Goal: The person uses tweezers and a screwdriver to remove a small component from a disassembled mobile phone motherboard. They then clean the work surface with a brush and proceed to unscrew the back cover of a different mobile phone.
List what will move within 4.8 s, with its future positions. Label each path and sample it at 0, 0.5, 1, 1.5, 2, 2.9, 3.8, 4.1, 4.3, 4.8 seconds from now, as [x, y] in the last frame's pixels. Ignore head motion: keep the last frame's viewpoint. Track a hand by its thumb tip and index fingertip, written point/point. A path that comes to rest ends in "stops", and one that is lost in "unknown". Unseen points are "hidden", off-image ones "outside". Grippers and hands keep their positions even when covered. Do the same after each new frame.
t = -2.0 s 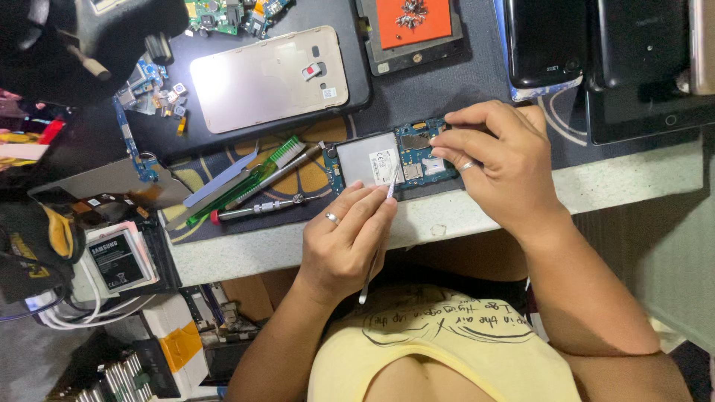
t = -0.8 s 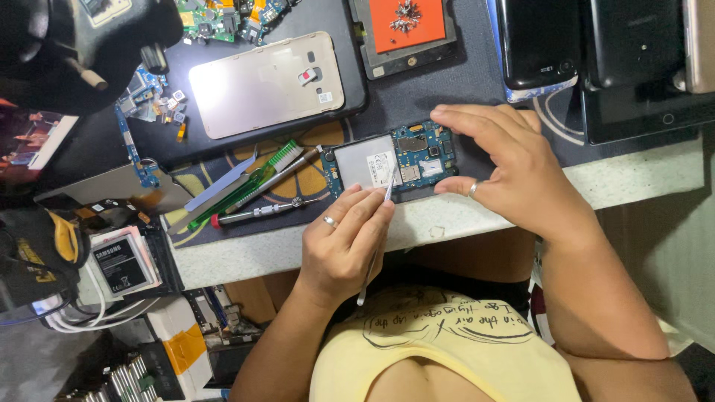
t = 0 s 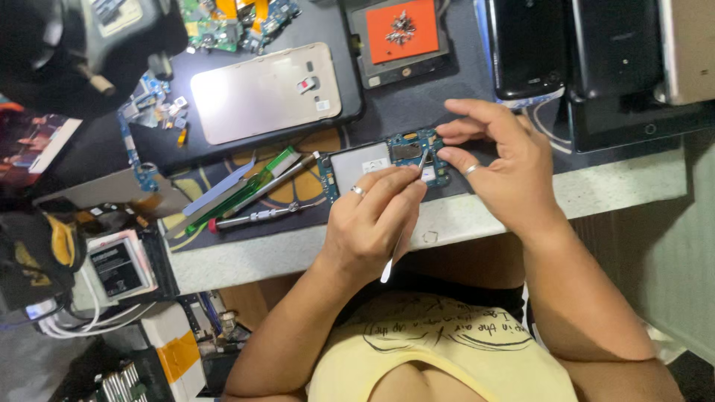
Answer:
thin metal pry tool: [404, 217] [414, 211] [424, 211] [403, 212] [359, 246] [359, 238] [285, 251] [286, 262] [304, 256] [320, 258]
left hand: [417, 193]/[420, 180] [421, 201]/[424, 181] [431, 195]/[421, 200] [414, 187]/[412, 184] [368, 221]/[365, 215] [367, 230]/[361, 220] [309, 215]/[292, 218] [311, 222]/[296, 227] [317, 227]/[313, 227] [328, 235]/[324, 233]
right hand: [441, 150]/[453, 101] [437, 151]/[456, 95] [438, 150]/[452, 99] [429, 149]/[440, 112] [442, 136]/[434, 125] [203, 102]/[206, 81] [436, 207]/[439, 145] [435, 204]/[435, 139] [431, 199]/[434, 137] [432, 195]/[426, 130]

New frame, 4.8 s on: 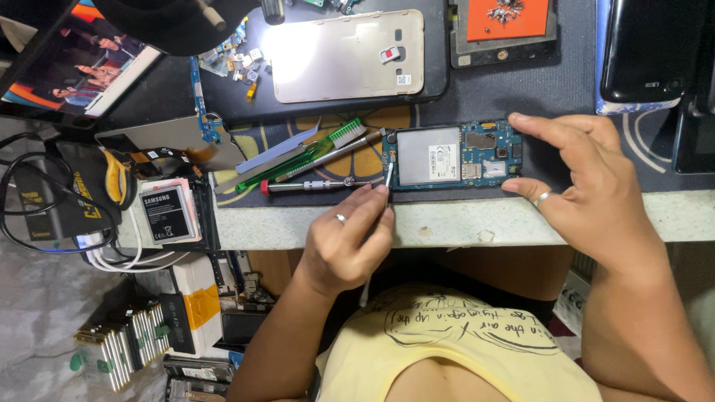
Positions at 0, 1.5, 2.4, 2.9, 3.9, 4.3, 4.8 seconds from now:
thin metal pry tool: [377, 236] [347, 232] [322, 226] [331, 228] [341, 229] [345, 228] [348, 229]
opened phone chassis with silver battery bay: [452, 156] [447, 160] [500, 139] [501, 151] [487, 160] stops
blue phone motherboard: [490, 153] [486, 161] [508, 184] [450, 162] [446, 151] stops
left hand: [387, 213]/[385, 211] [370, 197]/[356, 207] [355, 198]/[336, 199] [361, 201]/[342, 203] [369, 200]/[352, 202] [371, 201]/[357, 201] [376, 204]/[362, 204]
right hand: [501, 191]/[516, 120] [488, 205]/[500, 144] [539, 139]/[528, 106] [502, 192]/[513, 160] [490, 201]/[497, 145] [493, 201]/[495, 147] [497, 201]/[498, 146]

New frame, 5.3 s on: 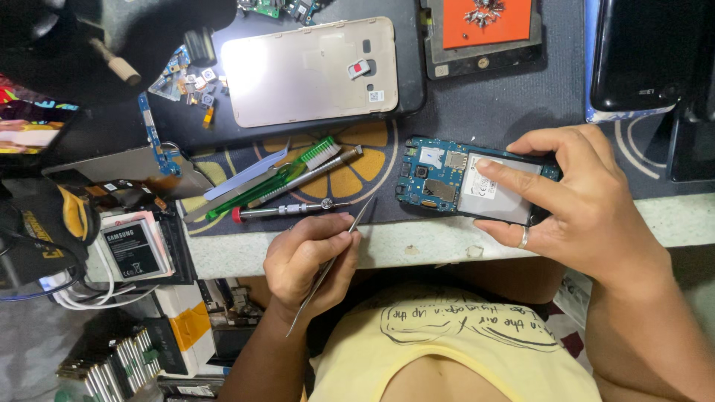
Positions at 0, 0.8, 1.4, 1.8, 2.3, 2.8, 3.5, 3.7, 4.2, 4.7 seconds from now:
thin metal pry tool: [330, 266] [341, 262] [393, 273] [392, 271] [395, 269] [395, 267] [395, 266] [396, 266] [396, 268] [392, 272]
left hand: [361, 231]/[345, 236] [367, 231]/[355, 236] [411, 249]/[409, 244] [412, 246]/[408, 243] [410, 244]/[409, 243] [412, 241]/[405, 246] [411, 239]/[406, 245] [411, 240]/[406, 243] [410, 241]/[405, 248] [408, 243]/[401, 253]

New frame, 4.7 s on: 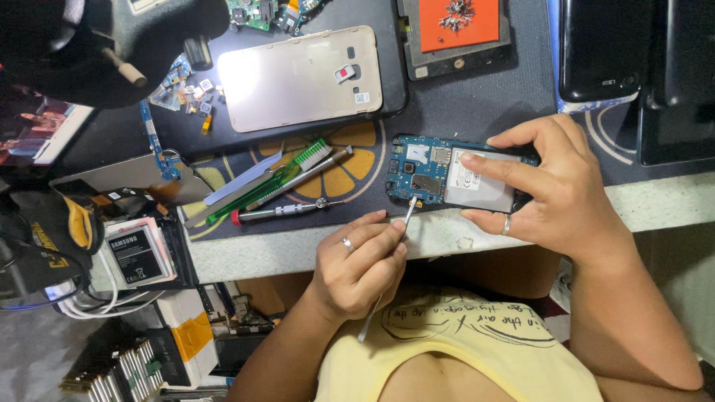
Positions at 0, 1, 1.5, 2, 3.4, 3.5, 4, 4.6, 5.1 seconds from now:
thin metal pry tool: [388, 269] [371, 262] [385, 276] [389, 274] [402, 275] stops
left hand: [402, 240]/[396, 250] [397, 234]/[393, 236] [402, 243]/[391, 250] [406, 249]/[396, 252] [415, 246]/[404, 252] [415, 244]/[401, 255] [418, 244]/[402, 262] stops
right hand: [472, 215]/[469, 162] [473, 209]/[467, 162] [470, 214]/[465, 161] [471, 216]/[466, 162] [474, 214]/[467, 161] [475, 215]/[468, 162] [471, 210]/[467, 160] [466, 223]/[471, 156] [432, 202]/[425, 150]

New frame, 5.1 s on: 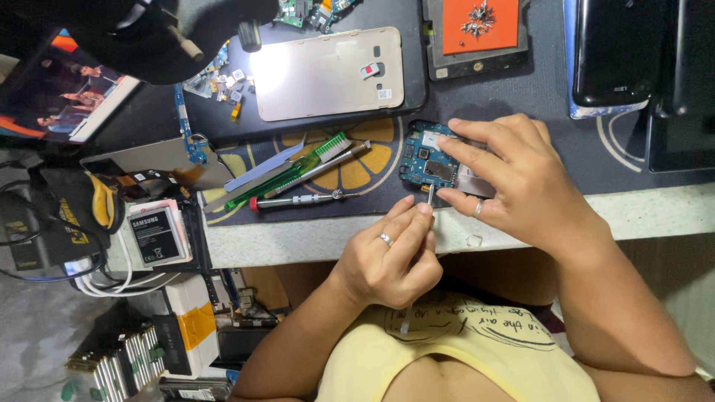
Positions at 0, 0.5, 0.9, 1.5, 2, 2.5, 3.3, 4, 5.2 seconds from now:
thin metal pry tool: [418, 259] [421, 259] [417, 257] [385, 253] [389, 248] [389, 240] [391, 253] [355, 238] [365, 243]
opened phone chassis with silver battery bay: [468, 163] [470, 162] [467, 160] [466, 160] [468, 165] [469, 163] [475, 176] [472, 193] [468, 187]
blue phone motherboard: [432, 155] [434, 154] [432, 151] [429, 153] [433, 156] [432, 158] [437, 176] [439, 195] [432, 189]
left hand: [432, 231]/[416, 248] [436, 233]/[418, 249] [432, 228]/[418, 241] [403, 227]/[399, 222] [404, 223]/[396, 222] [405, 210]/[396, 213] [409, 227]/[401, 228] [391, 215]/[382, 209] [397, 203]/[388, 206]
right hand: [445, 194]/[443, 142] [447, 192]/[446, 146] [447, 189]/[443, 144] [446, 193]/[441, 142] [450, 192]/[445, 142] [448, 201]/[442, 152] [432, 207]/[436, 156] [433, 230]/[434, 176] [435, 225]/[433, 170]

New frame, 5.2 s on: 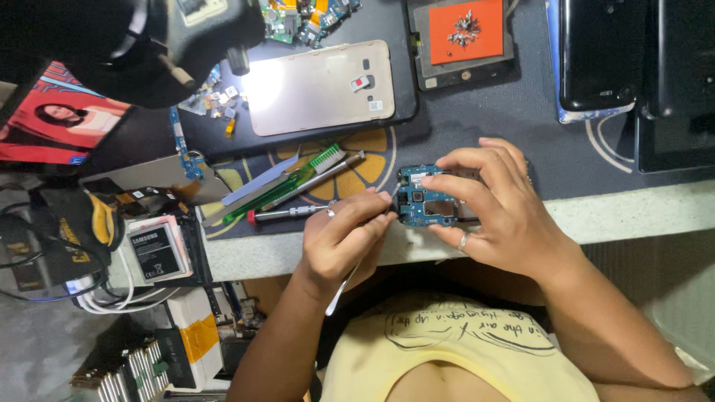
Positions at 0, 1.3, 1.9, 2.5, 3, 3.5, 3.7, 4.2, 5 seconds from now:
thin metal pry tool: [363, 251] [363, 239] [365, 237] [363, 235] [370, 246] [362, 257] [347, 245] [358, 183] [358, 180]
opened phone chassis with silver battery bay: [465, 194] [457, 177] stops
blue phone motherboard: [429, 197] [420, 182] [416, 176] [415, 178] [415, 184] [417, 197] [420, 182] [453, 105] [455, 133]
left hand: [394, 212]/[385, 215] [400, 193]/[391, 162] [395, 183]/[389, 167] [394, 182]/[386, 166] [395, 189]/[382, 172] [395, 207]/[373, 189] [390, 190]/[369, 149] [406, 114]/[401, 96] [417, 138]/[408, 116]
right hand: [432, 231]/[429, 179] [497, 189]/[529, 143] [508, 213]/[512, 145] [508, 207]/[523, 154] [506, 204]/[531, 147] [526, 200]/[537, 152] [523, 179]/[534, 109] [490, 120]/[468, 117] [472, 132]/[449, 110]

